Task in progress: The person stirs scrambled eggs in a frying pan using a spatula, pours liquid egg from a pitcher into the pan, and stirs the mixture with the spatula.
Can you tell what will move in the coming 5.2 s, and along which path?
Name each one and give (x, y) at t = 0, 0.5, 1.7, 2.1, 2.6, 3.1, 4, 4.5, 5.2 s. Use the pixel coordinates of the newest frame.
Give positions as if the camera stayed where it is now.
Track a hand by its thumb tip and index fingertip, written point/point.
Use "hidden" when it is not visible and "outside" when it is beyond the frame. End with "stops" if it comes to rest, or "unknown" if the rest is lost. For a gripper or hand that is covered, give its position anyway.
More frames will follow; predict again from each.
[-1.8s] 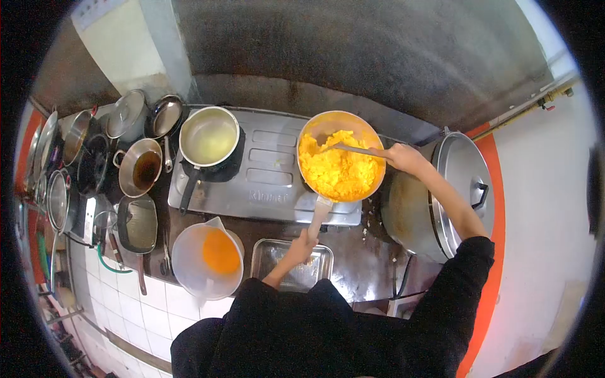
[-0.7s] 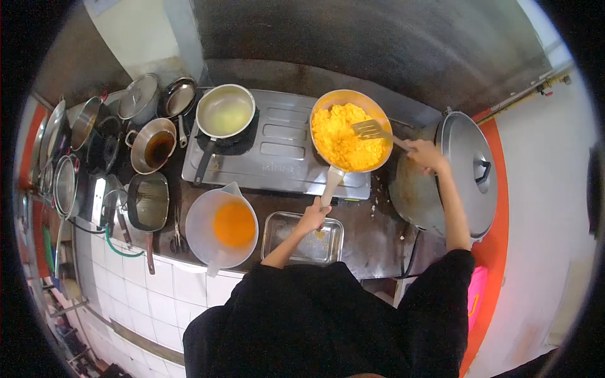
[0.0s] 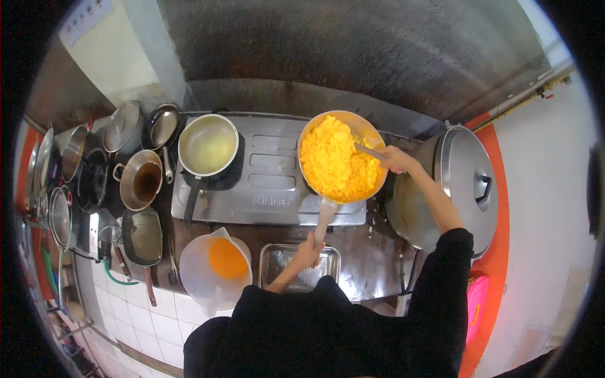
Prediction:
grey slotted spatula: (370, 151) (364, 165) (365, 181) (399, 190) (390, 159) (384, 165) (370, 193) (340, 165) (330, 176)
right hand: (382, 166)/(374, 153) (394, 191)/(381, 171) (382, 203)/(380, 195) (425, 204)/(419, 194) (414, 167)/(409, 161) (405, 175)/(399, 168) (394, 220)/(389, 213) (345, 184)/(343, 184) (336, 201)/(334, 188)

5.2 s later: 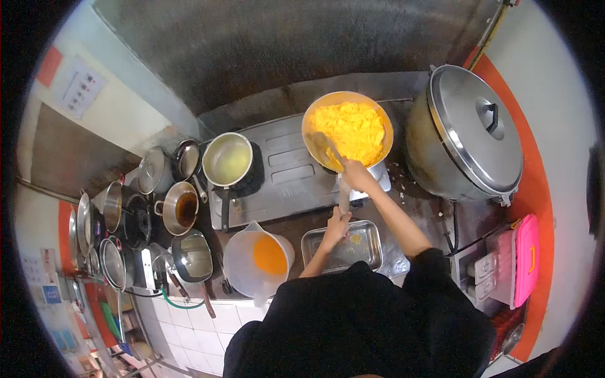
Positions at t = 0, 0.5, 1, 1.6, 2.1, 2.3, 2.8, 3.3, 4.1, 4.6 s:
grey slotted spatula: (333, 150) (384, 141) (394, 131) (387, 122) (382, 137) (375, 135) (364, 147) (376, 142) (366, 121) (367, 149)
right hand: (345, 171)/(340, 160) (401, 170)/(398, 158) (414, 148)/(414, 145) (395, 120)/(398, 116) (383, 139)/(384, 142) (376, 148)/(376, 137) (390, 176)/(380, 156) (405, 158)/(394, 147) (380, 128)/(368, 117) (394, 170)/(382, 152)

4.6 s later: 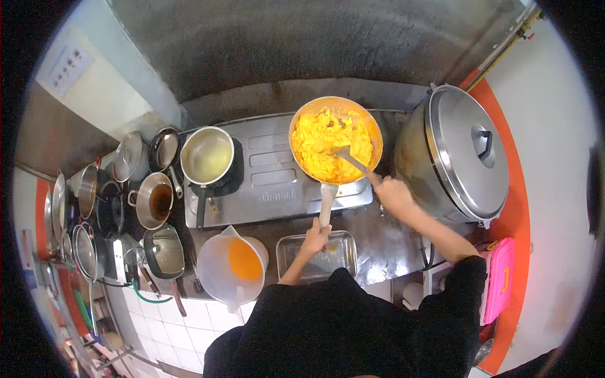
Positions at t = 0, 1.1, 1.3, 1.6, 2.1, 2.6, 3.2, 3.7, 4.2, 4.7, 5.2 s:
grey slotted spatula: (356, 163) (371, 115) (333, 104) (320, 125) (359, 142) (367, 174) (331, 150) (326, 173) (373, 175) (344, 163) (395, 148)
right hand: (382, 188)/(372, 169) (382, 116)/(387, 119) (353, 104)/(350, 106) (349, 123)/(341, 121) (392, 138)/(383, 137) (395, 199)/(396, 184) (349, 161)/(352, 166) (341, 195)/(344, 189) (392, 202)/(394, 187) (358, 184)/(361, 182) (409, 157)/(417, 164)

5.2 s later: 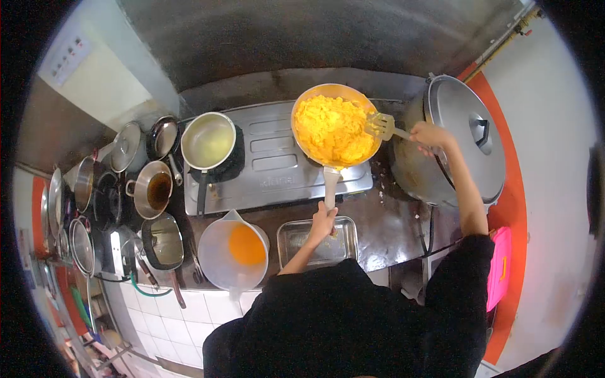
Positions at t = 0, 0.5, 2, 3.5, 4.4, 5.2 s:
grey slotted spatula: (397, 131) (376, 132) (356, 158) (410, 162) (399, 159) (392, 159)
translucent plastic pitcher: (233, 254) (233, 254) (233, 254) (280, 141) (281, 132) (281, 129)
left hand: (336, 208)/(328, 210) (333, 207)/(324, 207) (325, 218)/(314, 210) (291, 115)/(263, 110) (320, 106)/(305, 95) (315, 103)/(293, 92)
right hand: (411, 140)/(419, 147) (382, 142)/(382, 143) (382, 181)/(375, 165) (410, 203)/(413, 187) (401, 200)/(404, 184) (395, 193)/(395, 180)

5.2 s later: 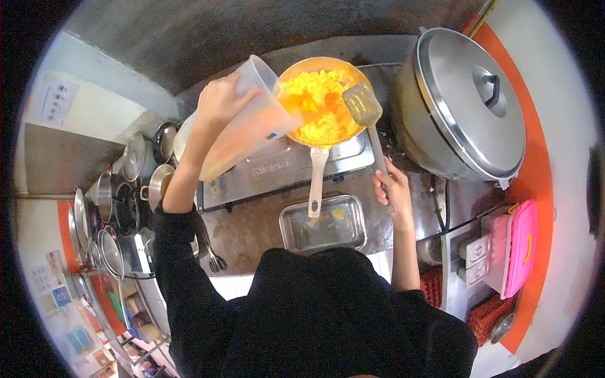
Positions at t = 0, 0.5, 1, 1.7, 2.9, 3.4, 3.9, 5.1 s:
grey slotted spatula: (372, 132) (370, 138) (364, 141) (349, 143) (323, 155) (307, 120) (347, 111) (365, 104)
translucent plastic pitcher: (244, 121) (230, 148) (212, 233) (223, 233) (229, 246) stops
left hand: (259, 91)/(237, 85) (189, 158)/(177, 160) (194, 282)/(204, 281) (220, 274)/(230, 275) (326, 195)/(324, 193) (325, 194)/(324, 197) (324, 194)/(322, 197) (323, 187)/(323, 193)
right hand: (378, 173)/(381, 156) (377, 177)/(379, 161) (378, 177)/(378, 172) (368, 177)/(370, 175) (345, 182)/(341, 164) (316, 144)/(316, 141) (369, 139)/(364, 126) (400, 119)/(385, 105)

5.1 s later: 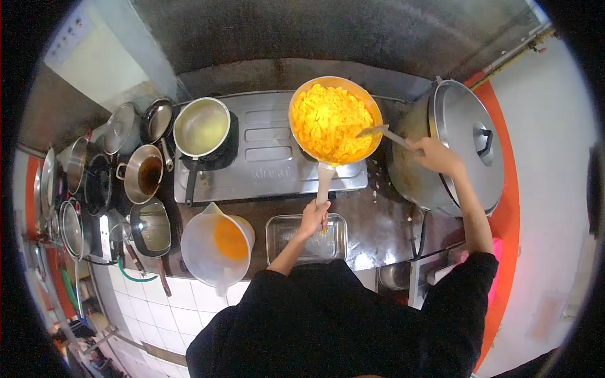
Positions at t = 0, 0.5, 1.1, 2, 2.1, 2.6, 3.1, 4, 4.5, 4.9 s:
grey slotted spatula: (389, 135) (371, 136) (397, 123) (361, 107) (356, 107) (380, 95) (349, 92) (328, 122) (354, 141) (351, 128)
right hand: (417, 155)/(406, 140) (385, 154)/(385, 151) (411, 132)/(414, 136) (373, 118)/(365, 105) (375, 121)/(365, 109) (405, 111)/(402, 105) (368, 97)/(365, 99) (361, 115)/(344, 119) (394, 157)/(374, 138) (372, 148)/(370, 137)

